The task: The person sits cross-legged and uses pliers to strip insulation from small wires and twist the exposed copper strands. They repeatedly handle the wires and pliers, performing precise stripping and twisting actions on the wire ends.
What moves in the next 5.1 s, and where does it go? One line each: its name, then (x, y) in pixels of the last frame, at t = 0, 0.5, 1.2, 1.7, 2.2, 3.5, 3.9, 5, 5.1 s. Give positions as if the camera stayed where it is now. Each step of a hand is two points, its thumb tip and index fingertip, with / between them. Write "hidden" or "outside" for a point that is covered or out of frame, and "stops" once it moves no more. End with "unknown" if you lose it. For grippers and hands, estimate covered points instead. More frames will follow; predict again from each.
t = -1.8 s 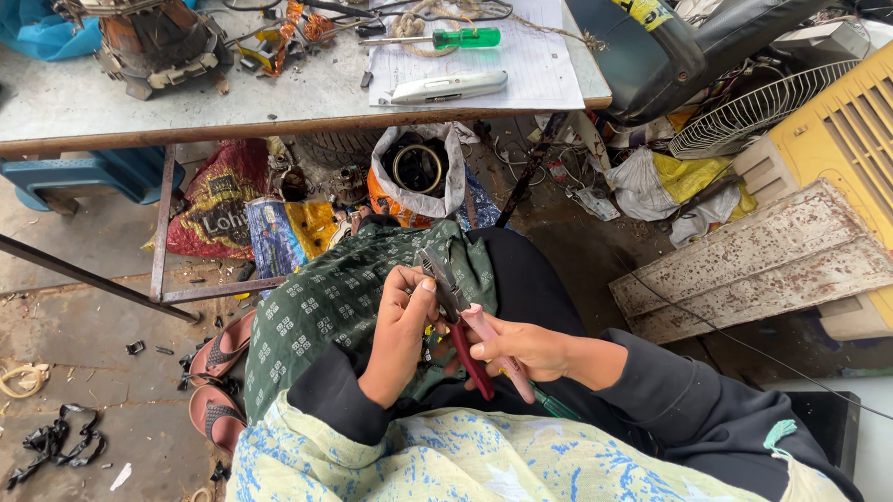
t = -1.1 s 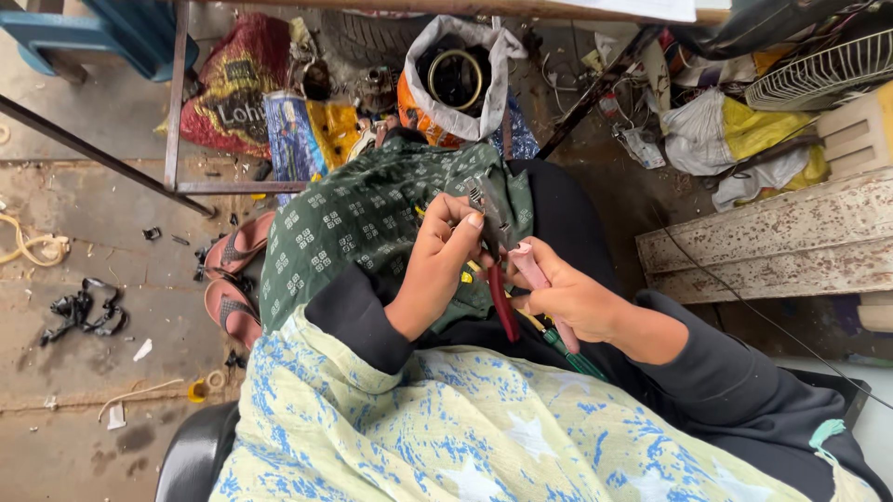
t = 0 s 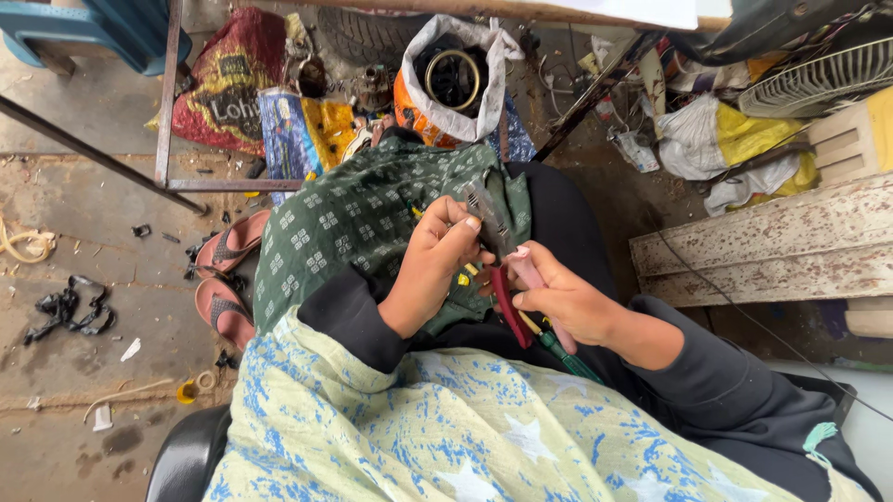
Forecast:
pliers with pink and red handles: (508, 257) (502, 256) (505, 260) (503, 259) (499, 282) (517, 268) (505, 273) (516, 281) (516, 281)
left hand: (473, 220)/(464, 229) (473, 224)/(471, 229) (483, 234)/(478, 237) (452, 220)/(450, 223) (449, 206)/(453, 215) (449, 201)/(447, 237) (423, 185)/(455, 226) (491, 229)/(493, 210) (490, 230)/(490, 228)
right hand: (518, 298)/(498, 263) (494, 289)/(473, 268) (492, 275)/(478, 287) (502, 273)/(484, 287) (505, 298)/(470, 285) (530, 280)/(512, 247) (517, 295)/(508, 246) (518, 239)/(513, 218) (513, 251)/(509, 231)

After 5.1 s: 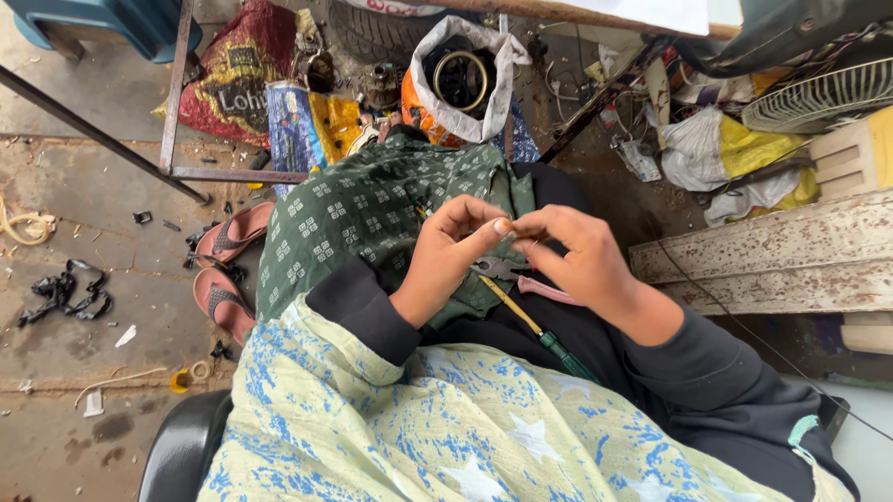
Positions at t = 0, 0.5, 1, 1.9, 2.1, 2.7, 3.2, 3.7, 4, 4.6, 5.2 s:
bundle of copper wire strands: hidden hidden hidden hidden hidden hidden outside (524, 42) (477, 197) (461, 222) (469, 211)
left hand: (499, 226)/(499, 223) (500, 235)/(511, 229) (491, 221)/(502, 207) (473, 209)/(487, 203) (466, 205)/(480, 200) (456, 195)/(471, 191) (449, 187)/(463, 184) (423, 170)/(420, 141) (389, 186)/(407, 116) (423, 179)/(438, 142) (456, 196)/(468, 182)
right hand: (520, 248)/(518, 228) (525, 242)/(515, 225) (556, 203)/(552, 193) outside outside outside outside outside (521, 194)/(511, 188) (510, 216)/(501, 211) (502, 215)/(499, 197)

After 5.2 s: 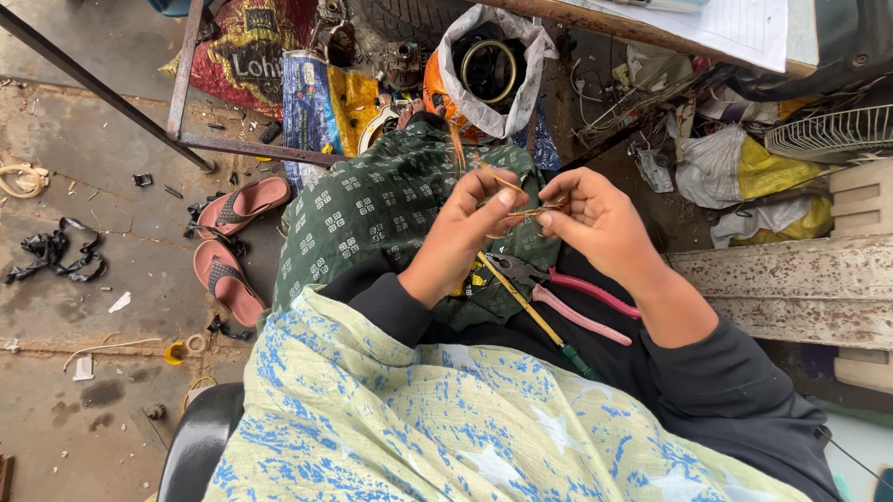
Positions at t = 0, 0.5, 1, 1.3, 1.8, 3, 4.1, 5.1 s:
bundle of copper wire strands: (513, 209) (491, 195) (460, 206) (450, 203) (465, 211) (517, 229) (508, 230) (470, 228)
left hand: (504, 193)/(513, 179) (514, 208)/(535, 191) (503, 202)/(515, 194) (490, 196)/(501, 183) (460, 180)/(470, 174) (510, 202)/(509, 254) (515, 202)/(510, 246) (463, 187)/(487, 184)
right hand: (546, 217)/(545, 198) (532, 211)/(528, 201) (509, 224)/(497, 196) (506, 221)/(495, 186) (493, 245)/(483, 228) (539, 198)/(529, 199) (533, 196)/(523, 193) (485, 254)/(482, 244)

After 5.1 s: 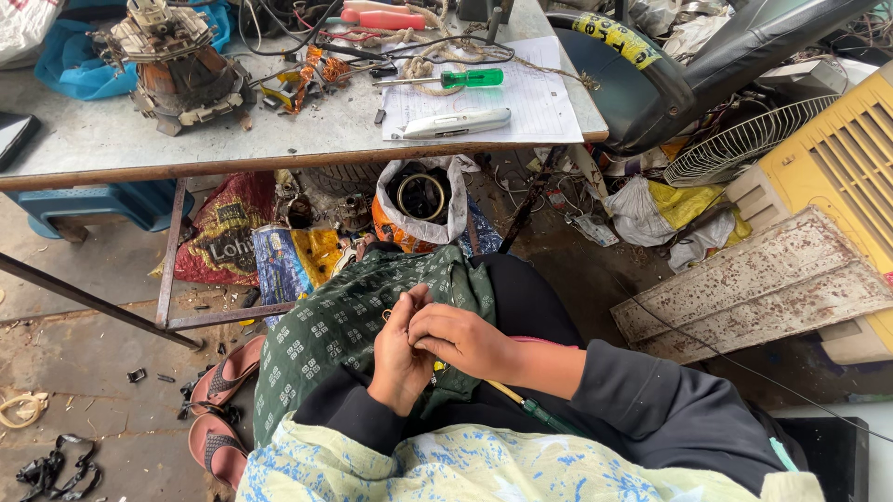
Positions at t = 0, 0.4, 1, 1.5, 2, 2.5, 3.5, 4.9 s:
bundle of copper wire strands: (410, 329) (408, 329) (413, 317) (420, 331) (426, 346) (428, 346) (433, 347) (435, 310)
left hand: (400, 296)/(422, 288) (424, 304)/(439, 282) (398, 289)/(427, 302) (424, 308)/(449, 300) (418, 302)/(437, 306) (424, 301)/(446, 287) (423, 303)/(442, 299) (441, 306)/(445, 308)
right hand: (420, 348)/(414, 340) (425, 355)/(413, 346) (432, 357)/(412, 349) (432, 359)/(416, 349) (434, 342)/(418, 332) (431, 368)/(414, 363) (434, 337)/(421, 329) (451, 308)/(449, 299)

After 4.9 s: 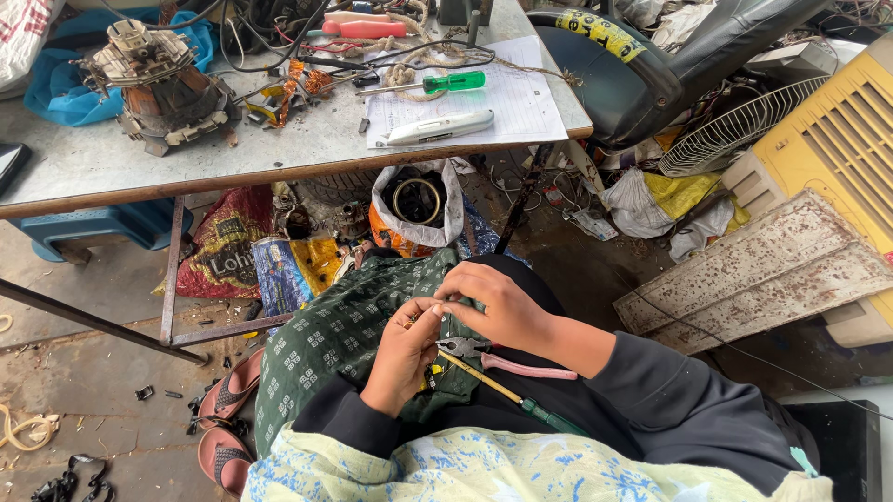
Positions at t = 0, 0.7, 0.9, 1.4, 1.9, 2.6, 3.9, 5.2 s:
pliers with pink and red handles: (488, 354) (488, 354) (488, 354) (480, 354) (480, 355) (416, 347) (399, 334) (441, 336)
bundle of copper wire strands: (430, 312) (431, 313) (421, 315) (418, 312) (409, 314) (404, 317) (431, 322) (414, 321)
left hand: (436, 308)/(441, 310) (436, 309)/(438, 313) (433, 309)/(434, 312) (432, 303)/(435, 303) (425, 301)/(426, 300) (428, 299)/(435, 293) (460, 318)/(465, 313) (445, 313)/(446, 308)
right hand: (444, 310)/(443, 300) (463, 320)/(447, 294) (495, 339)/(490, 316) (505, 348)/(497, 334) (497, 341)/(495, 327) (503, 347)/(509, 325) (498, 349)/(493, 327) (513, 352)/(477, 331)

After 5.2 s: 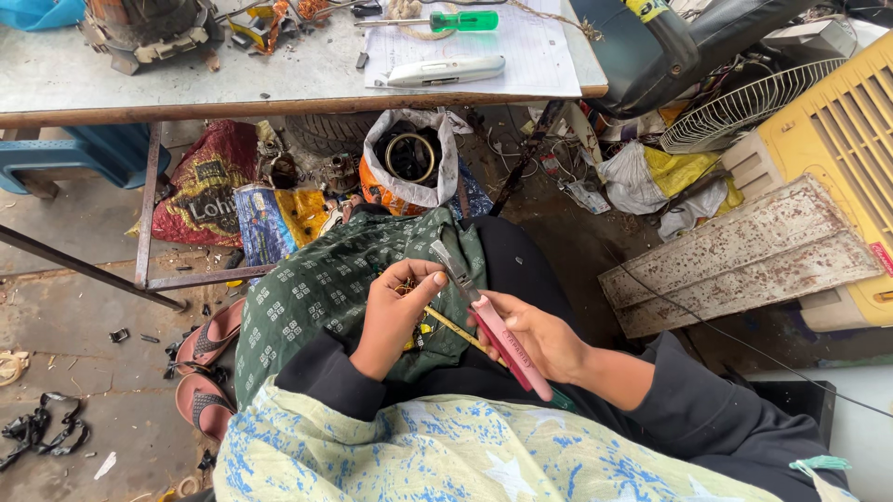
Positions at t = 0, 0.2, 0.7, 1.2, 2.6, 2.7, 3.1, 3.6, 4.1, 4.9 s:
pliers with pink and red handles: (477, 304) (477, 302) (483, 306) (478, 311) (479, 311) (478, 311) (476, 312) (470, 314) (473, 321) (471, 328)
bundle of copper wire strands: (406, 284) (407, 285) (424, 295) stops
left hand: (440, 278)/(441, 273) (438, 279)/(441, 272) (454, 289)/(454, 288) (446, 287)/(443, 278) (448, 287)/(448, 283) (449, 286)/(447, 282) (449, 289)/(448, 286) (448, 284)/(455, 284) (452, 289)/(460, 289) (449, 292)/(450, 288)
right hand: (508, 322)/(471, 298) (500, 336)/(469, 298) (482, 353)/(466, 303) (476, 360)/(464, 304) (473, 357)/(466, 303) (472, 357)/(466, 304) (471, 357)/(465, 307) (487, 311)/(467, 302) (487, 304)/(477, 269) (480, 292)/(463, 261)

